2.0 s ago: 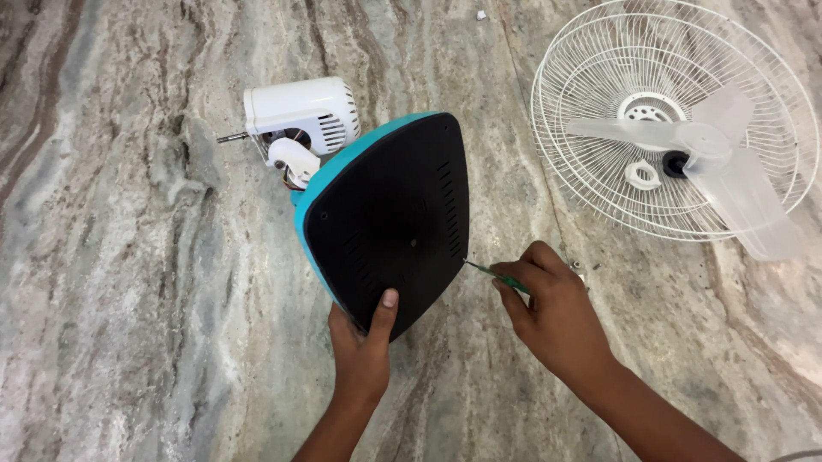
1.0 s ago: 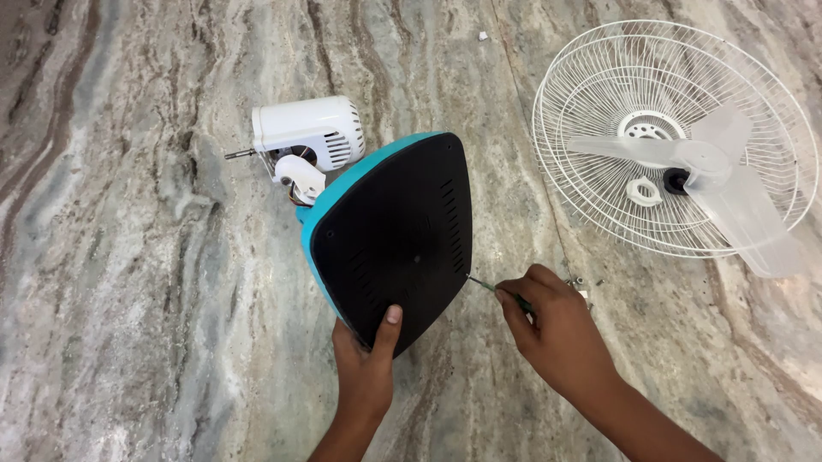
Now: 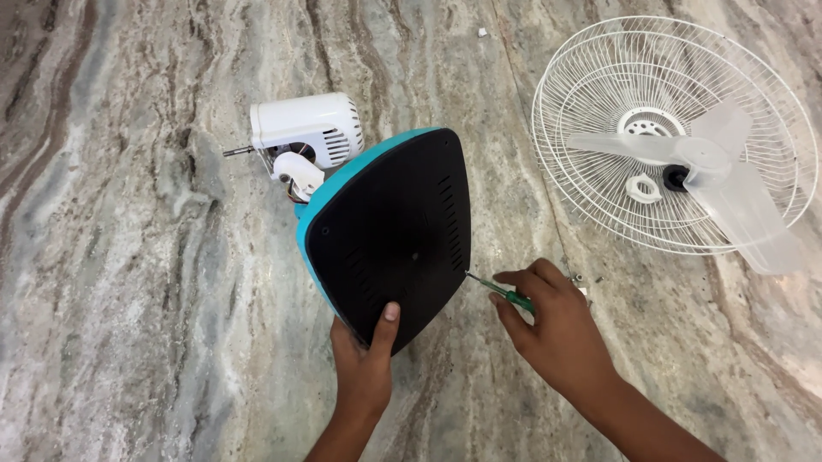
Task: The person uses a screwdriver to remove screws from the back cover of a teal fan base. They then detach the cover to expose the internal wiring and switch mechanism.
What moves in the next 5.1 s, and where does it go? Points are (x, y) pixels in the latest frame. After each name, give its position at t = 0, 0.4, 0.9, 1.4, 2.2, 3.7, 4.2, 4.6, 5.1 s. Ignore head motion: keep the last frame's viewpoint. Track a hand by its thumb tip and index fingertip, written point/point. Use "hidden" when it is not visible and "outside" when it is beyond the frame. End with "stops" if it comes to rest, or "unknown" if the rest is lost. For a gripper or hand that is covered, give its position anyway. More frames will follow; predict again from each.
teal fan base with wired white motor: (343, 175) (347, 174) (348, 176) (347, 176) (367, 217) (398, 240) (384, 261) (388, 263) (392, 262)
black base cover: (392, 240) (396, 240) (397, 241) (396, 241) (424, 255) (444, 255) (421, 277) (420, 280) (424, 283)
green screwdriver: (503, 293) (504, 291) (502, 290) (505, 296) (523, 279) (601, 289) (581, 240) (549, 239) (483, 147)
small metal screw: (467, 272) (468, 273) (468, 274) (469, 274) (492, 282) hidden hidden hidden hidden
left hand: (396, 303)/(389, 292) (398, 303)/(389, 294) (398, 303)/(387, 291) (397, 304)/(390, 294) (427, 318)/(408, 305) (431, 306)/(409, 317) (421, 312)/(340, 264) (433, 327)/(363, 269) (444, 336)/(382, 273)
right hand: (496, 300)/(495, 282) (500, 301)/(496, 287) (496, 294)/(499, 292) (502, 306)/(497, 293) (492, 291)/(501, 287) (603, 313)/(609, 308) (573, 247)/(566, 232) (549, 250)/(551, 232) (473, 141)/(469, 145)

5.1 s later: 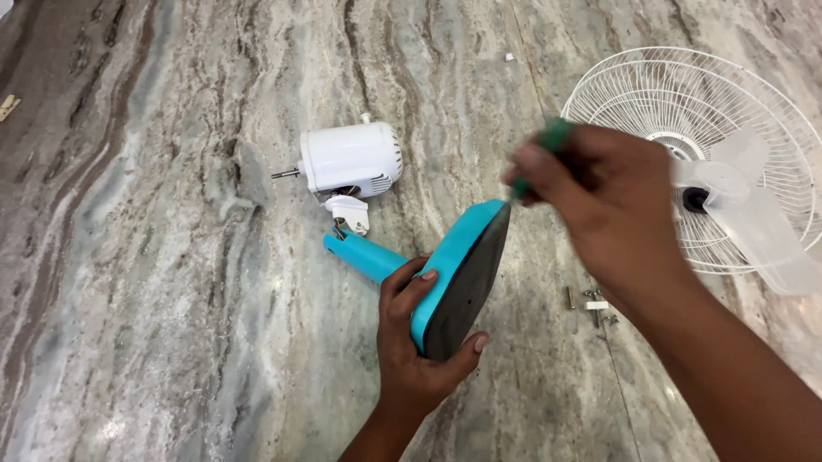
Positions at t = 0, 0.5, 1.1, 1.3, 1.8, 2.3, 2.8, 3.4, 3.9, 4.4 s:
teal fan base with wired white motor: (439, 264) (439, 278) (444, 275) (441, 277) (435, 285) (453, 279) (450, 279) (506, 315) (478, 306) (453, 302)
black base cover: (467, 285) (467, 301) (473, 303) (474, 311) (488, 328) (515, 329) (524, 329) (630, 360) (607, 349) (729, 266)
green screwdriver: (533, 164) (451, 208) (463, 197) (483, 183) (691, 235) (692, 260) (623, 297) (647, 292) (672, 287) outside
left hand: (483, 336)/(432, 274) (457, 366)/(430, 278) (474, 352)/(427, 277) (476, 350)/(426, 276) (470, 329)/(422, 281) (476, 334)/(433, 280) (477, 346)/(460, 283) (620, 434)/(623, 379) (467, 253)/(432, 239) (443, 257)/(408, 259)
right hand: (526, 158)/(519, 162) (422, 181)/(441, 209) (442, 161)/(441, 185) (482, 137)/(473, 160) (696, 210)/(679, 235) (677, 257)/(668, 274) (619, 308)/(624, 307) (618, 291)/(603, 324) (654, 296)/(649, 315) (811, 213)/(816, 243)

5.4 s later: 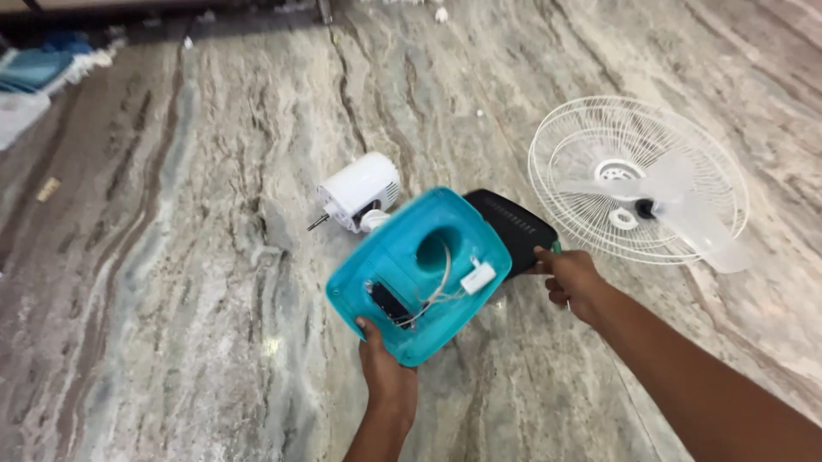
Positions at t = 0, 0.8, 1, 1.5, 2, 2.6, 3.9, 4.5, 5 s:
teal fan base with wired white motor: (419, 275) (455, 258) (451, 276) (416, 256) (427, 260) (466, 279) (441, 276) (456, 285) (457, 285)
black base cover: (514, 231) (510, 249) (508, 255) (503, 276) stops
green screwdriver: (556, 249) (528, 242) (521, 243) (533, 266) (526, 308) (492, 338) (439, 342) (454, 344) (452, 341)
left hand: (357, 321)/(378, 309) (435, 318)/(424, 300) (438, 324)/(419, 296) (410, 308)/(408, 292) (403, 310)/(407, 289) (427, 321)/(432, 299) (404, 325)/(404, 313) (417, 316)/(421, 313) (417, 313)/(420, 313)
right hand: (539, 250)/(536, 268) (495, 248)/(495, 248) (492, 249)/(493, 240) (524, 243)/(511, 253) (522, 316)/(519, 300) (490, 352)/(483, 333) (450, 359)/(452, 352) (462, 352)/(470, 356) (491, 367)/(460, 341)

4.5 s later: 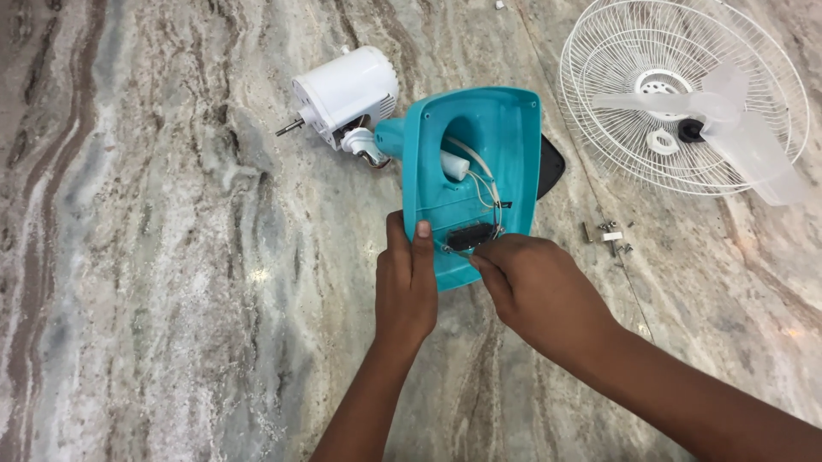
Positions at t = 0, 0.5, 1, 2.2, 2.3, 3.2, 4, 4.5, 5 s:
teal fan base with wired white motor: (471, 184) (472, 183) (463, 161) (472, 164) stops
green screwdriver: (465, 254) (461, 251) (466, 236) (480, 239) (472, 237) (468, 236) (470, 236) (481, 237) (470, 234)
left hand: (422, 221)/(423, 219) (421, 217)/(422, 220) (419, 210)/(432, 200) (426, 215)/(440, 210) (427, 216)/(441, 211) (423, 213)/(438, 207) (422, 213)/(438, 205) (424, 211)/(438, 200) (426, 214)/(443, 205)
right hand: (476, 263)/(483, 268) (507, 280)/(472, 250) (485, 252)/(478, 242) (486, 254)/(482, 238) (486, 248)/(486, 243) (484, 256)/(479, 238) (482, 253)/(485, 241) (488, 255)/(491, 241) (496, 262)/(482, 233)

